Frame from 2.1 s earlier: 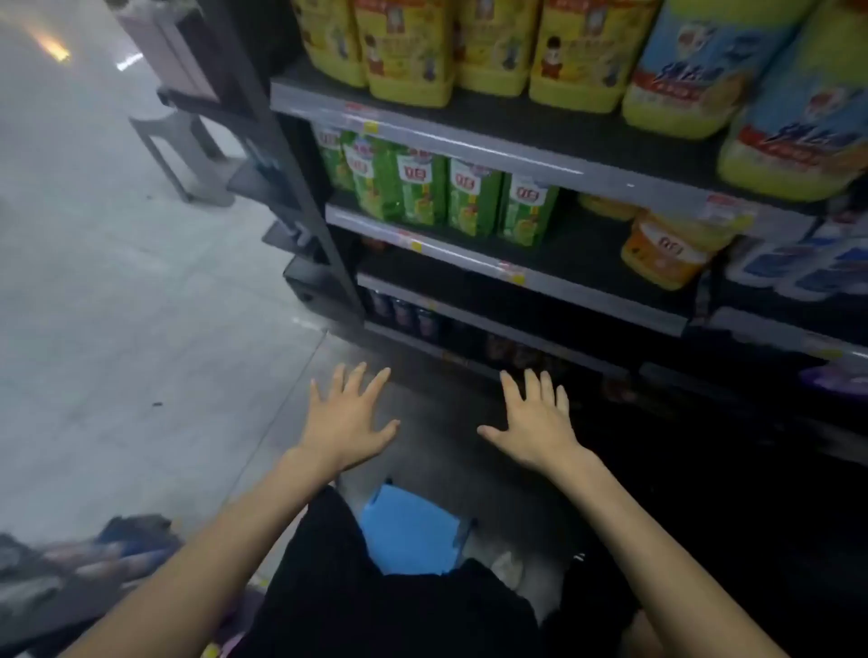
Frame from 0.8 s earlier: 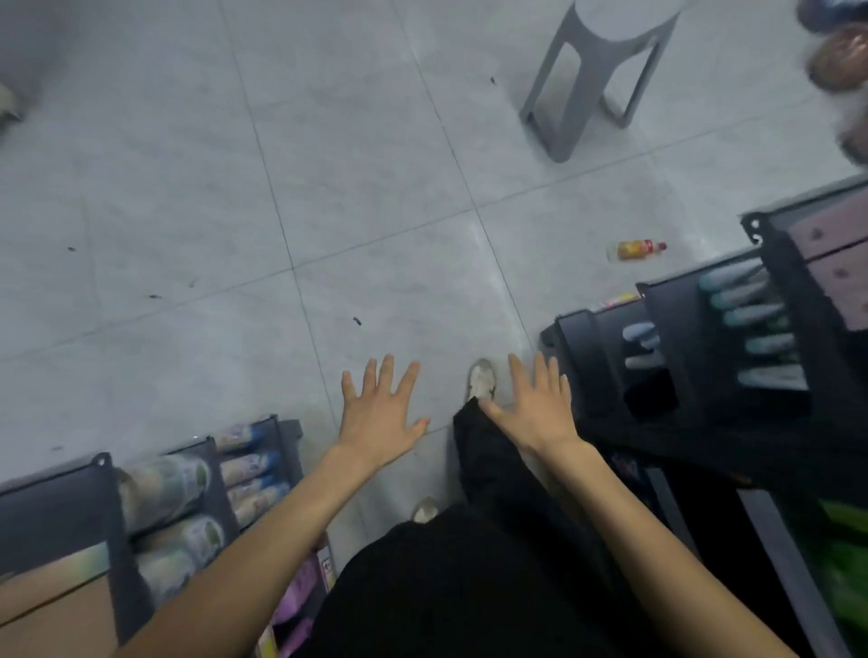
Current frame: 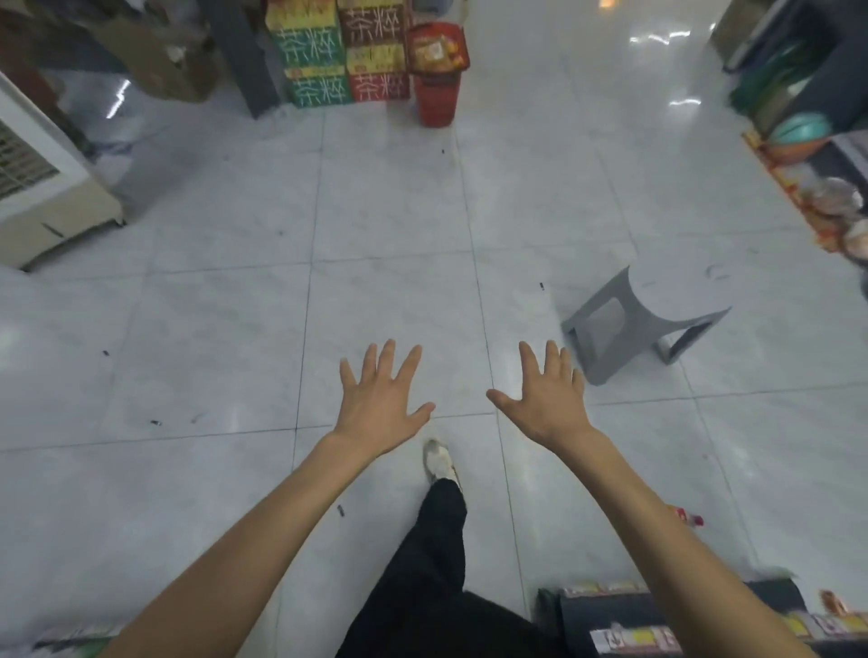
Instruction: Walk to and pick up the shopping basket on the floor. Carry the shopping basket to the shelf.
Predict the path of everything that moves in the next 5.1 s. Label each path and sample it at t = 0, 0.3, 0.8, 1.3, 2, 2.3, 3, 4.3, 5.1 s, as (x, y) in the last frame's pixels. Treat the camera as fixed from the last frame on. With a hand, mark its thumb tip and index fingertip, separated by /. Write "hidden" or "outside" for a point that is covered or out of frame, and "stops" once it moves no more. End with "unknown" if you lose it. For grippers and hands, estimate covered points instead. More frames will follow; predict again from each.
left hand: (433, 398)/(413, 342) (434, 253)/(413, 211) (433, 117)/(418, 82) (454, 7)/outside outside outside outside outside (436, 38)/(434, 53)
right hand: (491, 385)/(528, 341) (489, 247)/(519, 209) (476, 119)/(500, 89) (490, 10)/outside outside outside outside outside (439, 13)/(424, 12)

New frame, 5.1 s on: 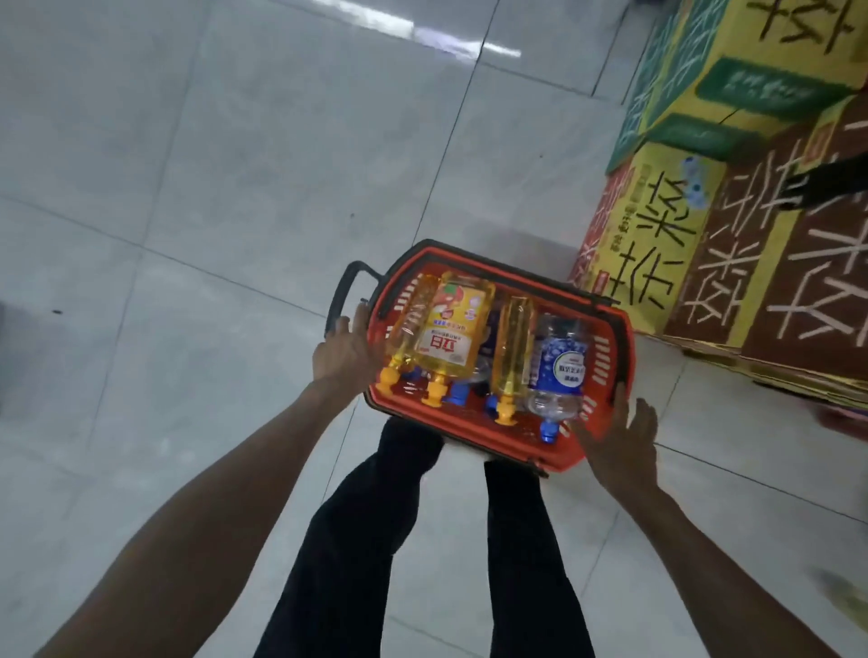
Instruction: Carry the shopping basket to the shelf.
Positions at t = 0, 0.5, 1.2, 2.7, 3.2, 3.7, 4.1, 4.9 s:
red shopping basket: (496, 358) (488, 355) (477, 383) outside outside outside outside outside
left hand: (390, 327)/(359, 302) (388, 309)/(374, 313) (346, 351)/(338, 352) outside outside outside outside outside
right hand: (570, 418)/(626, 386) (596, 375)/(616, 385) (622, 394)/(630, 382) outside outside outside outside outside

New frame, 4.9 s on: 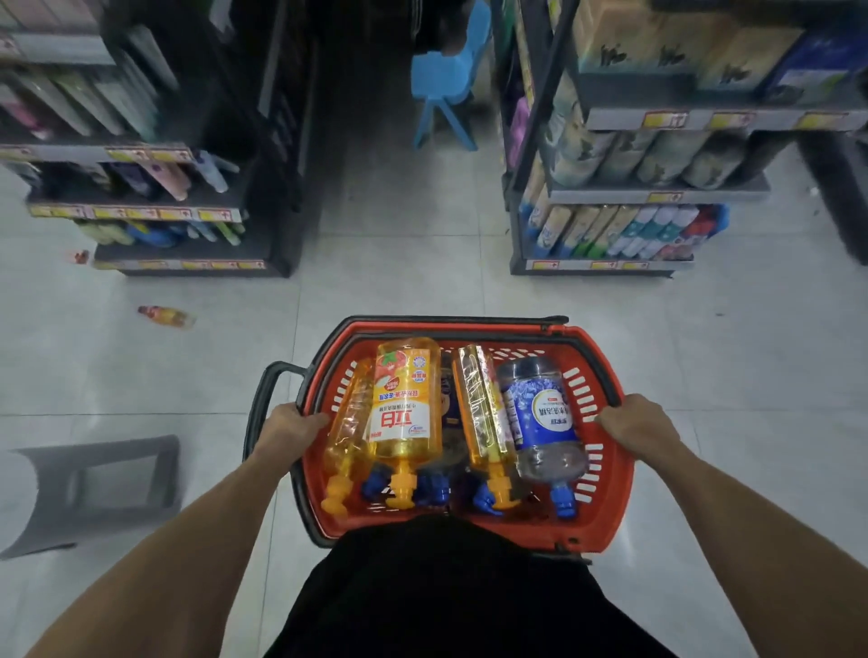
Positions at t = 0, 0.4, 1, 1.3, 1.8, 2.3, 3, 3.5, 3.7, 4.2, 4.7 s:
red shopping basket: (464, 434) (454, 296) (405, 160) (404, 126) (383, 72) (330, 60) (359, 50) (366, 112) (367, 151) (366, 181) (362, 168)
left hand: (328, 414)/(315, 418) (331, 283)/(321, 295) (300, 149)/(290, 165) (313, 115)/(303, 131) (309, 67)/(310, 96) (298, 90)/(302, 105) (420, 45)/(425, 56) (421, 110)/(438, 123) (420, 149)/(434, 160) (412, 172)/(419, 181) (392, 148)/(404, 162)
right hand: (595, 405)/(608, 417) (564, 232)/(575, 244) (488, 72)/(501, 87) (482, 30)/(491, 43) outside outside outside/(273, 5) (295, 80)/(291, 88) (304, 115)/(299, 121) (311, 155)/(306, 158) (323, 125)/(311, 138)

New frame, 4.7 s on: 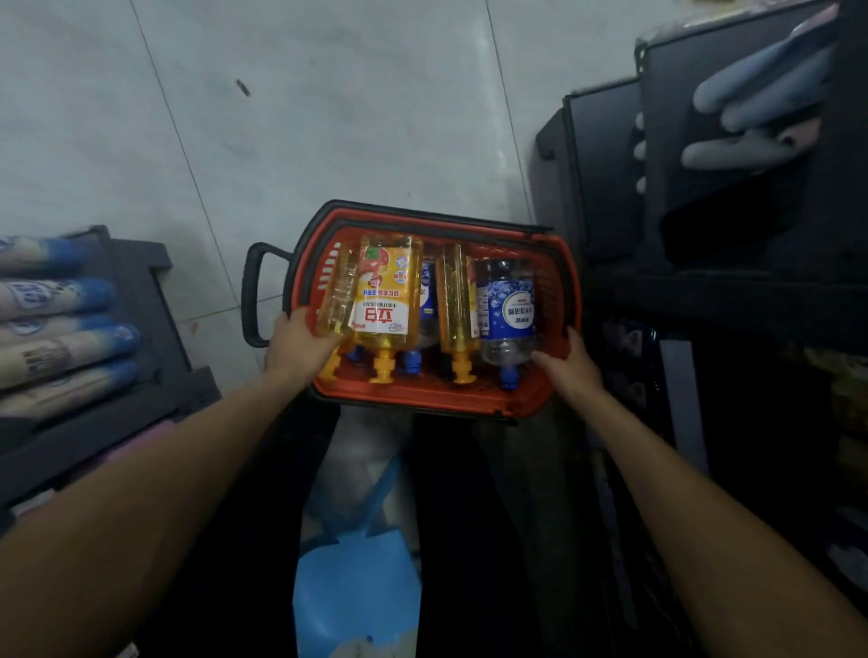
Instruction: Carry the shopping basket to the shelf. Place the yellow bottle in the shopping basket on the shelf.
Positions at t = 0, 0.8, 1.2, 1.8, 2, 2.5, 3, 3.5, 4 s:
red shopping basket: (431, 312) (428, 302) (428, 302) (428, 302) (428, 302) (420, 314) (430, 320) (468, 352) (466, 361)
left hand: (345, 329)/(322, 317) (433, 349)/(427, 314) (467, 359)/(469, 304) (453, 407)/(469, 379) (433, 425)/(459, 408) (411, 398)/(431, 387) (399, 385)/(427, 380) (424, 378)/(447, 377) (463, 436)/(481, 405)
right hand: (528, 352)/(552, 326) (506, 395)/(520, 356) (491, 383)/(506, 342) (485, 419)/(503, 402) (490, 418)/(504, 411) (538, 384)/(592, 370) (551, 379)/(577, 362) (547, 431)/(587, 427) (530, 434)/(580, 422)

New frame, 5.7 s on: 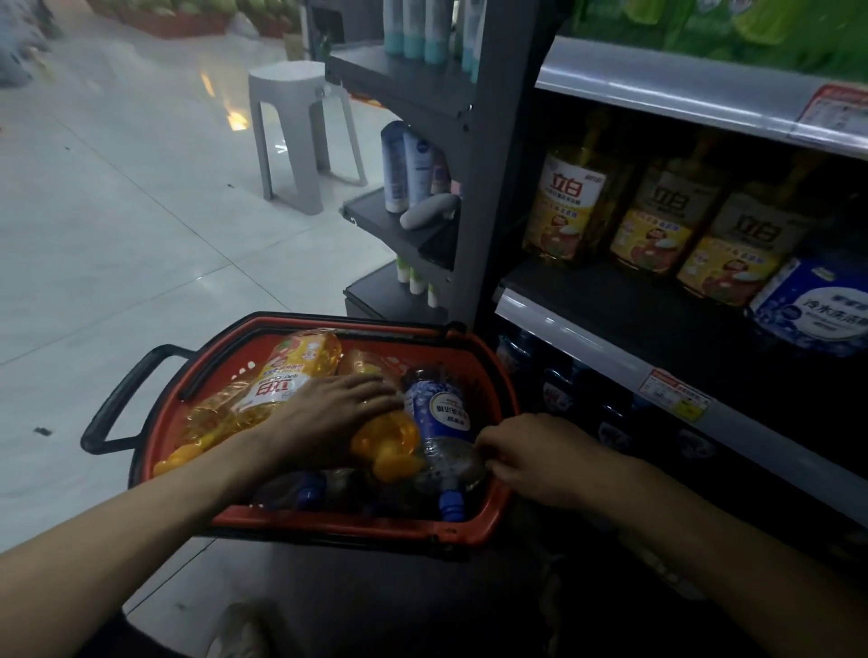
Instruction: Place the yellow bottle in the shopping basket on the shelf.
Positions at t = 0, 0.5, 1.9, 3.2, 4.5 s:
yellow pump bottle: (377, 407) (380, 354) (591, 319) (682, 227) (657, 216)
left hand: (364, 473)/(400, 399) (397, 317)/(354, 304) (585, 373)/(572, 329) (652, 254)/(647, 201) (639, 238)/(625, 213)
right hand: (487, 460)/(480, 453) (461, 448)/(451, 402) (578, 387)/(590, 324) (646, 264)/(675, 249) (627, 263)/(670, 237)

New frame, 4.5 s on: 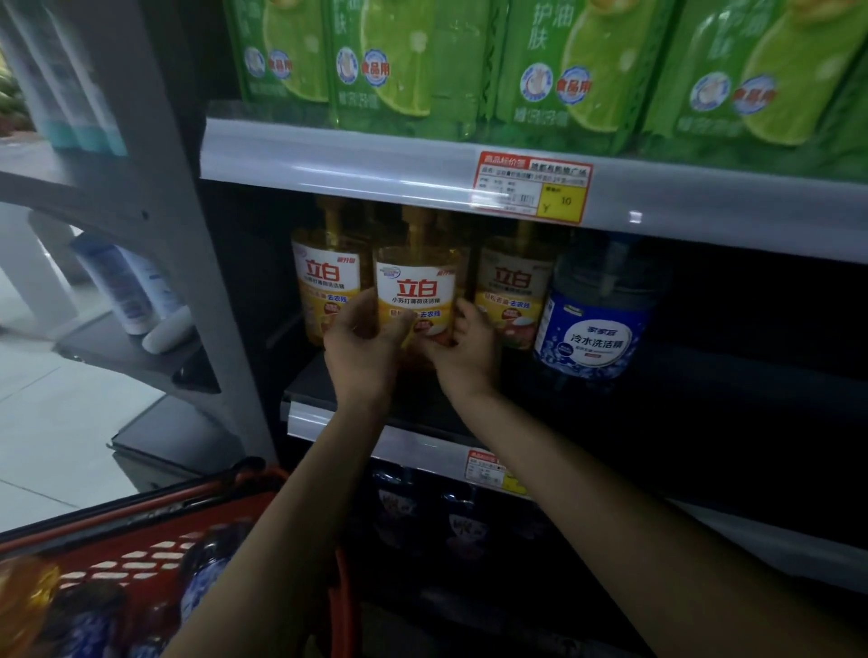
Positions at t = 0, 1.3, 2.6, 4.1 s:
yellow pump bottle: (20, 604) (20, 604) (84, 612) (387, 397)
left hand: (409, 314)/(389, 290) outside outside (356, 523)/(339, 446)
right hand: (412, 338)/(445, 300) outside/(235, 628) outside/(191, 638) (361, 549)/(388, 460)

